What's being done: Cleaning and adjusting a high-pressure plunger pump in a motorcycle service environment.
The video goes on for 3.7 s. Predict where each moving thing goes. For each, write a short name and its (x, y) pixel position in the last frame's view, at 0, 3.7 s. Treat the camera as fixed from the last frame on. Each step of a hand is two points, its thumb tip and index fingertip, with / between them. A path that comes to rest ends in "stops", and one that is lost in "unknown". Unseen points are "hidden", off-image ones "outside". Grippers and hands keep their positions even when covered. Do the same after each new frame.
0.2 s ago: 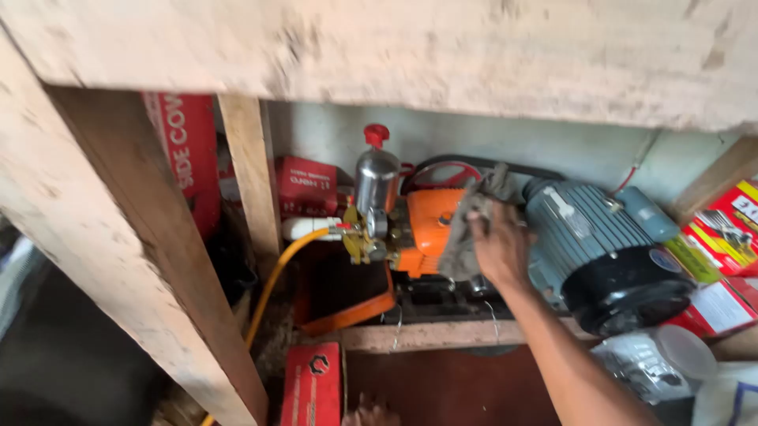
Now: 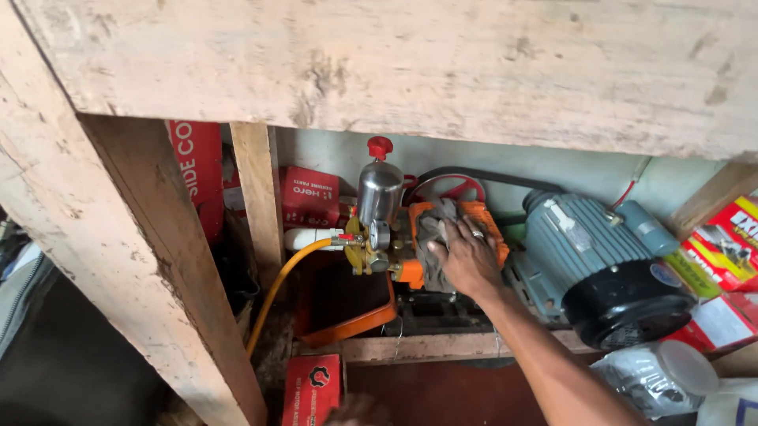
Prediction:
grey cleaning rag: (437, 240) (482, 286)
left hand: (373, 415)/(371, 405) outside/(317, 372)
right hand: (436, 240)/(450, 215) (490, 279)/(500, 277)

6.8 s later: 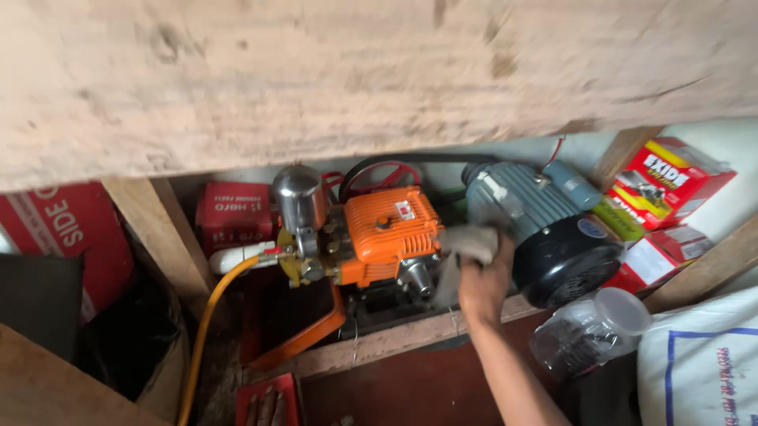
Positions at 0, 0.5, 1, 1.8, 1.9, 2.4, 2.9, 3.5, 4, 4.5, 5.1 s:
grey cleaning rag: (465, 252) (399, 215) (424, 274) (376, 302) (363, 307) (382, 316) (349, 343) (356, 325) (356, 338) (415, 308) (431, 323)
right hand: (461, 243)/(485, 228) (409, 218)/(413, 205) (435, 292)/(442, 274) (373, 305)/(381, 265) (371, 298)/(381, 273) (389, 302)/(387, 266) (359, 313)/(353, 305) (371, 308)/(362, 282) (332, 358)/(342, 321) (416, 312)/(417, 308) (430, 311)/(416, 301)

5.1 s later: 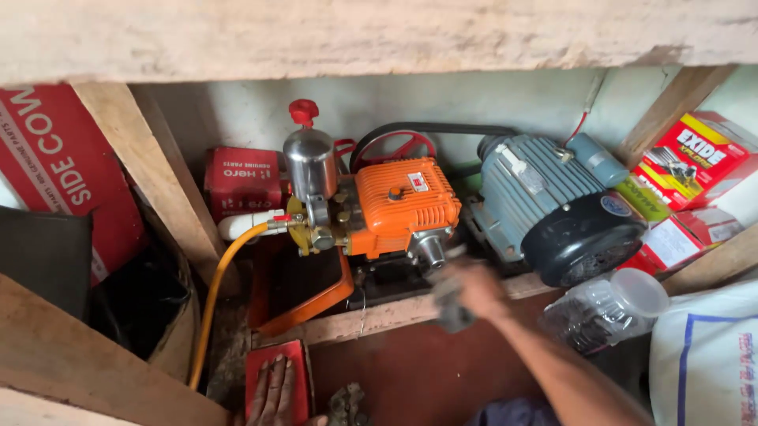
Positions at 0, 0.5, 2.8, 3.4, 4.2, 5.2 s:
grey cleaning rag: (450, 297) (469, 245) (479, 289) (411, 282) (420, 278) (449, 300)
left hand: (323, 411)/(287, 362) (297, 382)/(291, 362) outside/(327, 409) (336, 420)/(299, 366) outside/(308, 366) outside/(314, 372)
right hand: (449, 284)/(434, 274) (457, 257)/(463, 248) (496, 297)/(486, 272) (407, 304)/(409, 277) (402, 307)/(403, 272) (458, 285)/(463, 277)

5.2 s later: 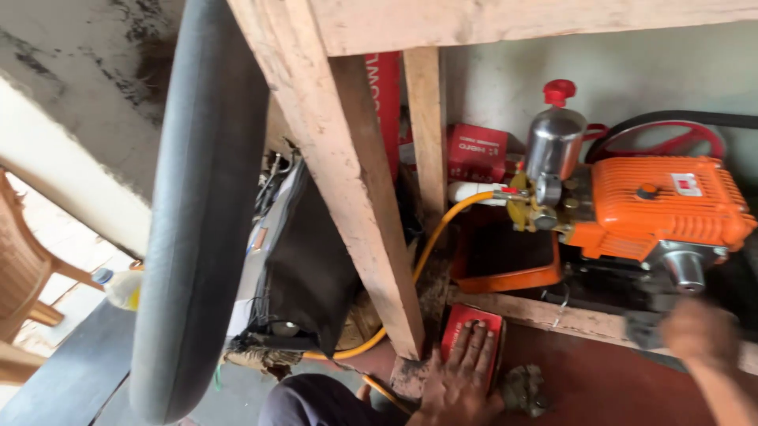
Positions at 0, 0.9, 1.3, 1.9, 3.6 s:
grey cleaning rag: (649, 327) (558, 314) (550, 311) (531, 329) hidden
left hand: (499, 400)/(485, 331) (482, 397)/(475, 330) (484, 379)/(476, 332) (481, 380)/(476, 332) (473, 342)/(468, 324)
right hand: (667, 313)/(679, 306) (572, 309)/(568, 299) (575, 306)/(552, 277) (562, 342)/(536, 321) (645, 319)/(666, 325)

